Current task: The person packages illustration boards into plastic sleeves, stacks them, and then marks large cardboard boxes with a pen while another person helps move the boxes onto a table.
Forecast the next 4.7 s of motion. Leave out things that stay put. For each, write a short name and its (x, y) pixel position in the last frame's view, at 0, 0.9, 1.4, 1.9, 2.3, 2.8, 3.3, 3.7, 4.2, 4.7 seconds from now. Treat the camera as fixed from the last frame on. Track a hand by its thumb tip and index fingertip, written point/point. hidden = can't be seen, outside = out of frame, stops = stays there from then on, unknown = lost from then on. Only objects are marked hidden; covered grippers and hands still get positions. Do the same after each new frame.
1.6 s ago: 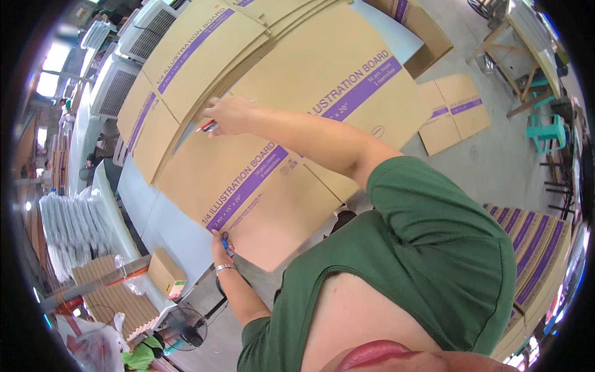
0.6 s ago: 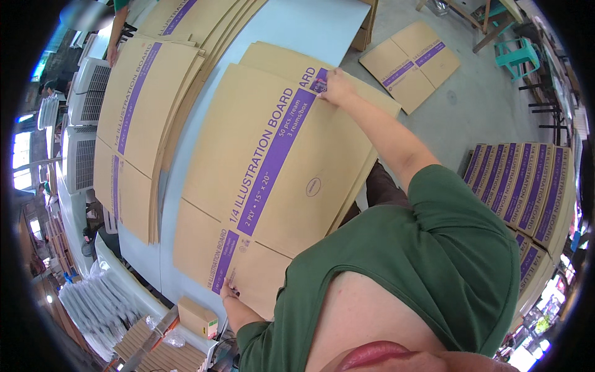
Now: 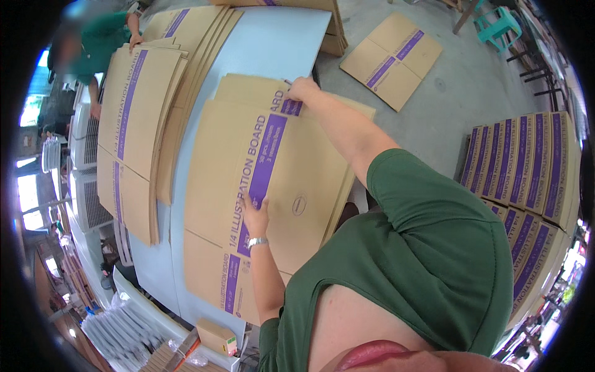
flattened cardboard box with purple stripe: (393, 60) (393, 60) (392, 59) (404, 54) (431, 54) (472, 36) (275, 218) (254, 260) (242, 262) (247, 253)
flattened cardboard box with purple stripe: (256, 200) (273, 179) (256, 173) (240, 167) stops
red and black pens: (288, 84) (412, 111) (397, 116) (415, 103) (459, 104) (459, 125) (416, 139) (354, 161) (345, 194) (331, 119)
left hand: (266, 201)/(242, 194) (276, 139)/(257, 133) (260, 151)/(240, 154) (343, 87)/(337, 89) (421, 75)/(418, 78) (490, 23)/(475, 21) outside/(194, 368) (223, 343)/(218, 339) (220, 346)/(221, 348) (263, 244)/(252, 234)
right hand: (282, 99)/(293, 92) (404, 110)/(403, 112) (391, 105)/(393, 112) (408, 96)/(407, 99) (454, 91)/(448, 96) (467, 111)/(454, 116) (410, 114)/(402, 119) (341, 151)/(344, 153) (330, 191)/(336, 194) (325, 130)/(329, 126)

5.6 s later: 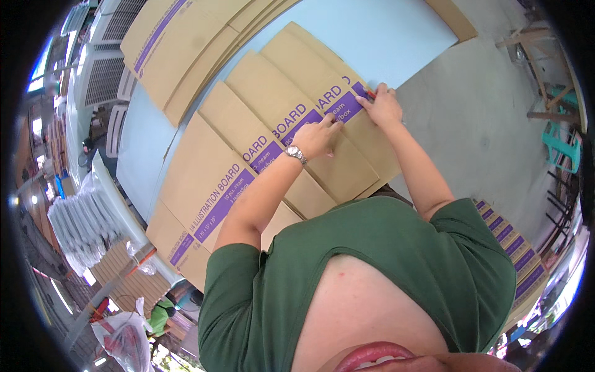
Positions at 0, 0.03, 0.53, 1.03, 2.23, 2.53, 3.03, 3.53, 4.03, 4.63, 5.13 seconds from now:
red and black pens: (370, 94) (373, 97) (373, 78) (394, 58) (314, 49) (287, 73) (232, 115) (223, 154) (228, 148) (222, 137) (226, 115)
blue and grey stamp: hidden hidden hidden (351, 102) (310, 51) (286, 76) (228, 118) (214, 165) (202, 170) (206, 168) (246, 160)
left hand: (330, 155)/(338, 128) (331, 153)/(339, 125) (362, 113)/(365, 83) (352, 68)/(363, 76) (345, 120)/(336, 93) (301, 138)/(292, 121) (252, 179)/(240, 172) (228, 166)/(216, 161) (207, 166)/(205, 162) (214, 165)/(212, 162) (252, 160)/(244, 157)
right hand: (359, 100)/(378, 94) (362, 99)/(382, 95) (366, 83)/(370, 77) (382, 67)/(395, 60) (312, 58)/(318, 49) (279, 76)/(285, 66) (228, 123)/(228, 112) (205, 160)/(209, 158) (218, 152)/(225, 155) (215, 142)/(215, 139) (219, 128)/(218, 125)

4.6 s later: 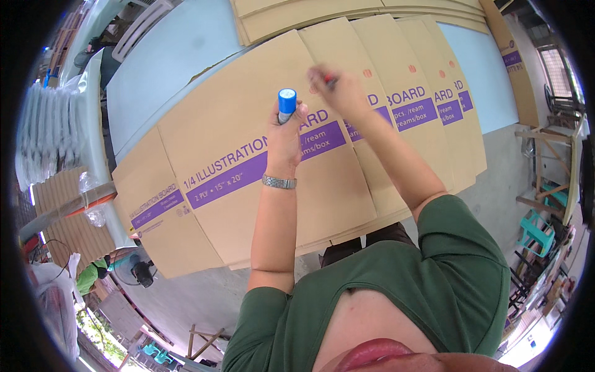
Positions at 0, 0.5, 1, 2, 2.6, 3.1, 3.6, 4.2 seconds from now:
red and black pens: (327, 81) (336, 62) (330, 61) (340, 61) stops
blue and grey stamp: (286, 105) (328, 125) (325, 122) (333, 122) stops
left hand: (306, 106)/(300, 102) (338, 128)/(327, 121) (335, 125)/(325, 114) (341, 122)/(333, 114) (342, 123)/(335, 116) stops

